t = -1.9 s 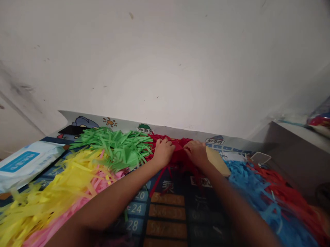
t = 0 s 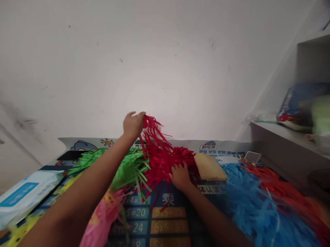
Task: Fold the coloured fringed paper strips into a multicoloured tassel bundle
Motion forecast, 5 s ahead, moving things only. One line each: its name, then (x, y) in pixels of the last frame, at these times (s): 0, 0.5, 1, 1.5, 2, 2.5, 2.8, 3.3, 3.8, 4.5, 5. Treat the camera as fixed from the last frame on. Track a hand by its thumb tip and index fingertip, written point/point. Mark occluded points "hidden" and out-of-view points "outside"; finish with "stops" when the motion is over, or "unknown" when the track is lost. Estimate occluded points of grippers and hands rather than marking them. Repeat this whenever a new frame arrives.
red fringed paper sheet: (154, 136) (141, 206) outside outside (173, 239) (173, 239) (173, 239) (173, 235) (172, 232) (172, 228) (175, 227)
left hand: (147, 121)/(148, 120) (134, 229)/(148, 213) outside outside/(150, 238) (161, 228)/(158, 239) (161, 229)/(158, 232) (161, 228)/(157, 231) (166, 246)/(166, 244) (158, 237)/(164, 233) (160, 221)/(157, 230) (162, 233)/(165, 237)

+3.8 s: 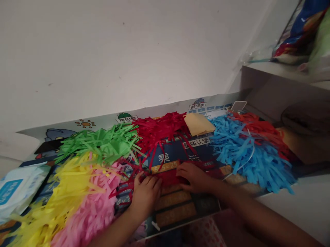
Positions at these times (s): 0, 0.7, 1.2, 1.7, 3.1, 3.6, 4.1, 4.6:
red fringed paper sheet: (168, 179) (168, 176) (170, 175) (168, 176) (165, 174) (168, 172) (170, 172) (165, 170)
left hand: (157, 185)/(162, 181) (157, 175)/(156, 181) (160, 182)/(163, 183) (158, 178)/(162, 179) unknown
right hand: (182, 184)/(176, 178) (178, 170)/(182, 173) (180, 174)/(179, 176) (176, 175)/(175, 175) (170, 173)/(170, 171) (179, 169)/(180, 170) (177, 173)/(176, 174) (168, 168)/(170, 169)

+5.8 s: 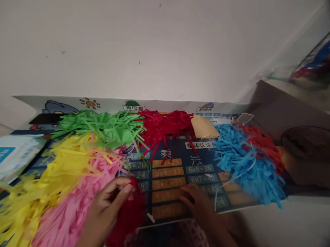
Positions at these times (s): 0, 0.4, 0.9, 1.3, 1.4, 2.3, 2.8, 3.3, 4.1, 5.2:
red fringed paper sheet: (130, 209) (137, 196) (136, 198) (150, 200) (158, 200) (169, 190) (168, 195) (166, 202) (146, 214) (159, 225)
white string: (242, 174) (242, 174) (242, 174) (242, 174) (242, 174) (242, 174) (242, 174) (238, 187) (163, 201) (171, 229)
left hand: (129, 185)/(130, 185) (167, 190)/(172, 190) (171, 197)/(172, 196) (173, 198)/(172, 195) (174, 199)/(173, 193) (185, 191)/(181, 189) unknown
right hand: (183, 195)/(179, 191) (178, 189)/(177, 188) (172, 196)/(173, 191) (181, 191)/(180, 194) (181, 191)/(180, 193) (186, 189)/(183, 190) (257, 161)/(253, 165) (238, 175)/(234, 177) (166, 188)/(165, 195) (165, 202)/(163, 208)

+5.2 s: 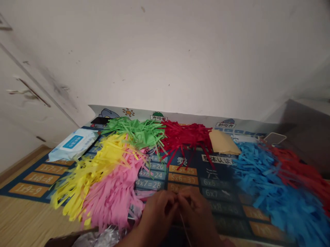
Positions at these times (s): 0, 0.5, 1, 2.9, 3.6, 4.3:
red fringed paper sheet: (173, 216) (158, 217) hidden hidden hidden hidden
green fringed paper sheet: hidden hidden (140, 133) (185, 188) (184, 177) (189, 176)
white string: (183, 223) hidden hidden (225, 233) (274, 207) (274, 207)
left hand: (174, 202)/(173, 207) (191, 235)/(189, 238) (149, 145)/(149, 146) (185, 197)/(190, 191) (174, 173)/(173, 177) (176, 173)/(177, 173)

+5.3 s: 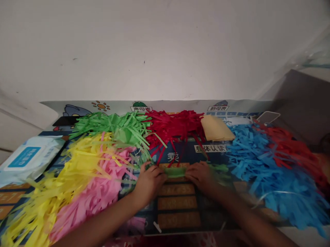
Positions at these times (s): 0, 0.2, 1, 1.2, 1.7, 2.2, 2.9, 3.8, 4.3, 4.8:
green fringed paper sheet: (175, 172) (176, 171) (175, 169) (176, 168) (175, 175) (176, 173) (174, 171) (175, 173) (174, 179) (177, 223)
left hand: (165, 176)/(168, 177) (166, 169)/(164, 174) (167, 174)/(168, 175) (168, 172)/(168, 173) (164, 177)/(164, 178) (163, 172)/(162, 173) (171, 175)/(170, 175) (166, 173)/(167, 172) (167, 182)/(172, 183) (166, 207)/(174, 202)
right hand: (186, 173)/(185, 176) (187, 169)/(188, 172) (185, 173)/(182, 173) (182, 168)/(182, 169) (188, 173)/(189, 176) (189, 171)/(191, 173) (179, 174)/(178, 174) (184, 170)/(184, 171) (179, 185)/(178, 182) (177, 214)/(180, 210)

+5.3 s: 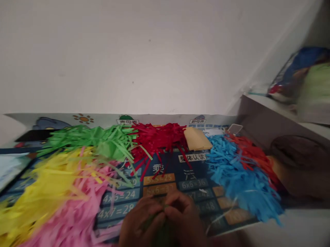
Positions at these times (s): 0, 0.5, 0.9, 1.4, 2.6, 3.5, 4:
green fringed paper sheet: (161, 226) (156, 230) (153, 232) (150, 236) (156, 236) (155, 237) (151, 243)
right hand: (165, 211)/(166, 208) (204, 162)/(200, 160) (179, 184)/(176, 185) (166, 202)/(163, 200) (165, 207)/(168, 208) (168, 210)/(166, 212) (167, 212)/(166, 210)

